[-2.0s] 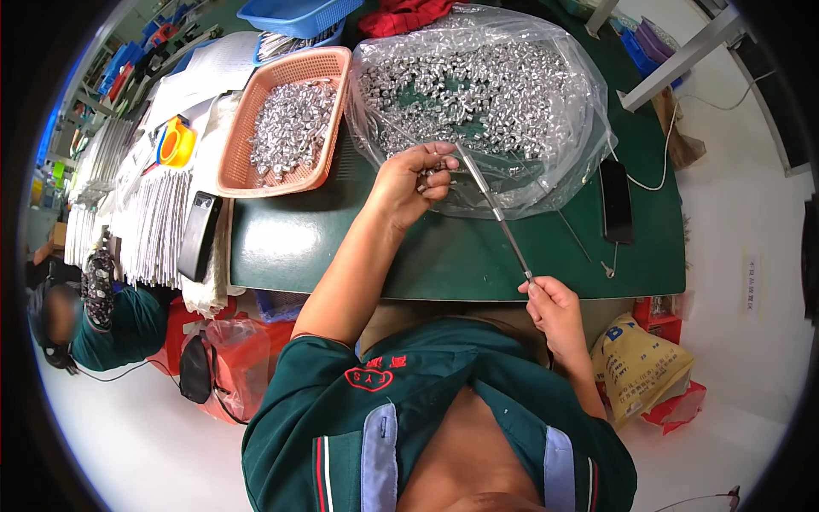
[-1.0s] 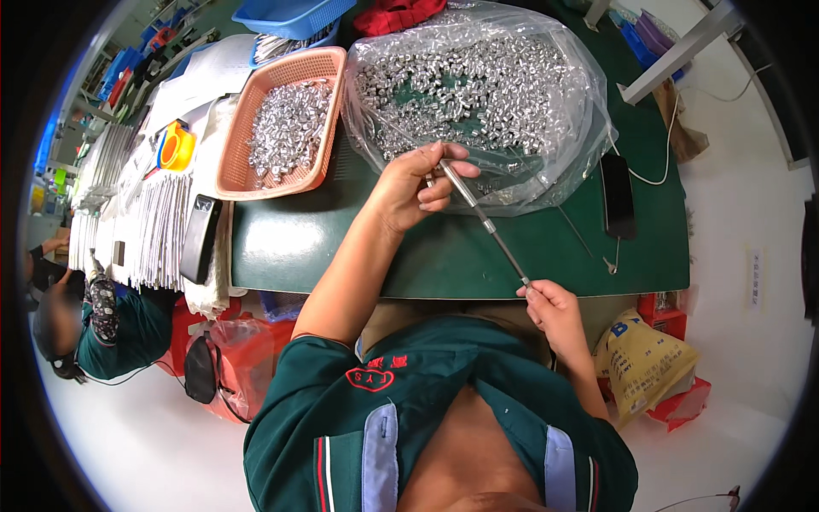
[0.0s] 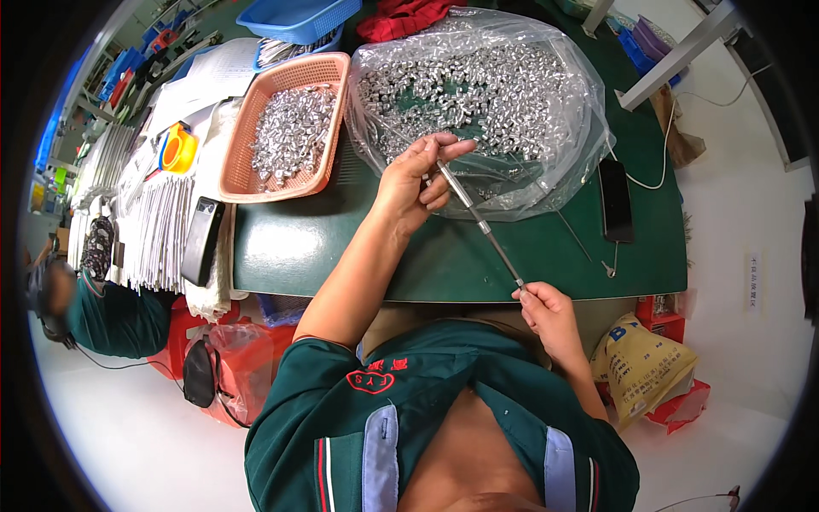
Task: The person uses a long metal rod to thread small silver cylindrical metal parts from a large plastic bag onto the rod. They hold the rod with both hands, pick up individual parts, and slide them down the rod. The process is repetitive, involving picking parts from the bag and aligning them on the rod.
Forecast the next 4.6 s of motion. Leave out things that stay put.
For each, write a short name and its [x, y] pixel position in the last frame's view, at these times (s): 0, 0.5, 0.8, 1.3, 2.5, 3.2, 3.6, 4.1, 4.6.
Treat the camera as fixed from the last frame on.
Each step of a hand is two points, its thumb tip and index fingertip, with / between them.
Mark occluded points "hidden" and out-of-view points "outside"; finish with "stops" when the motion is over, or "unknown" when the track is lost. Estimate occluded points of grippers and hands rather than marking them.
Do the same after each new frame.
handful of small silver metal parts: [427, 179] [436, 189] [429, 178] hidden [429, 157] [425, 150] [426, 149] [439, 166] [437, 165]
left hand: [432, 141]/[448, 141] [447, 152]/[467, 156] [428, 143]/[449, 145] [445, 151]/[456, 152] [428, 144]/[441, 137] [433, 147]/[440, 138] [434, 146]/[440, 136] [422, 137]/[463, 145] [432, 142]/[456, 138]
right hand: [525, 295]/[516, 296] [518, 297]/[510, 301] [518, 292]/[509, 295] [535, 287]/[531, 284] [527, 291]/[518, 292] [523, 291]/[515, 289] [520, 294]/[509, 297] [522, 287]/[514, 287] [524, 294]/[515, 295]

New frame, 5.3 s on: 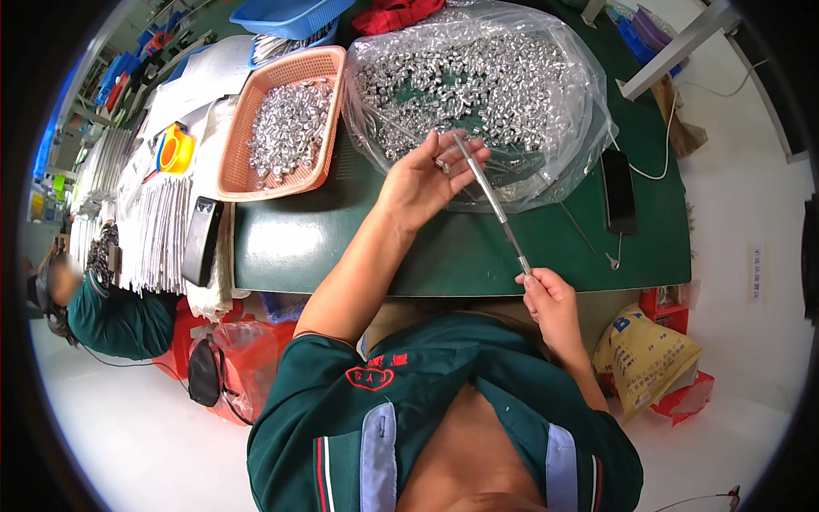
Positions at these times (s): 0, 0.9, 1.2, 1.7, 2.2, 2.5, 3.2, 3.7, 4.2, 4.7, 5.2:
long thin metal rod: [494, 205] [479, 225] [479, 225] [479, 224] [484, 222] [482, 220] [475, 227] [475, 225] [484, 222] [490, 211] [516, 180]
left hand: [431, 131]/[467, 134] [437, 137]/[447, 119] [437, 142]/[447, 125] [436, 138]/[451, 120] [437, 139]/[463, 134] [420, 127]/[459, 129] [427, 134]/[435, 111] [429, 134]/[441, 109] [437, 136]/[472, 124] [467, 151]/[498, 155] [457, 121]/[458, 111]
right hand: [528, 280]/[518, 282] [515, 294]/[507, 297] [516, 292]/[509, 294] [514, 294]/[506, 295] [518, 290]/[510, 290] [522, 292]/[514, 293] [514, 294]/[505, 296] [513, 292]/[504, 295] [515, 288]/[504, 295] [518, 280]/[506, 283] [540, 260]/[528, 261]

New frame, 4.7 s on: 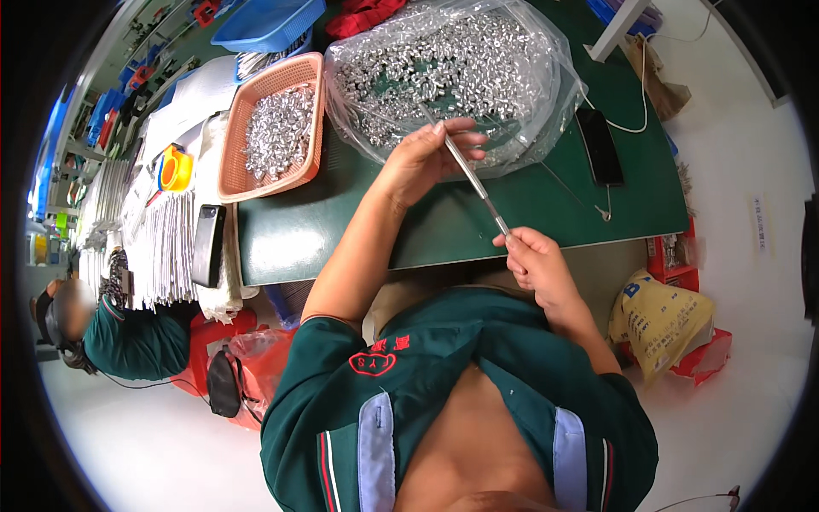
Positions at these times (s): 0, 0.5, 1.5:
long thin metal rod: [471, 177] [493, 146] [505, 145]
left hand: [440, 124]/[471, 125] [428, 99]/[430, 92] [453, 75]/[444, 74]
right hand: [510, 240]/[499, 246] [527, 218]/[516, 222] [542, 219]/[532, 222]

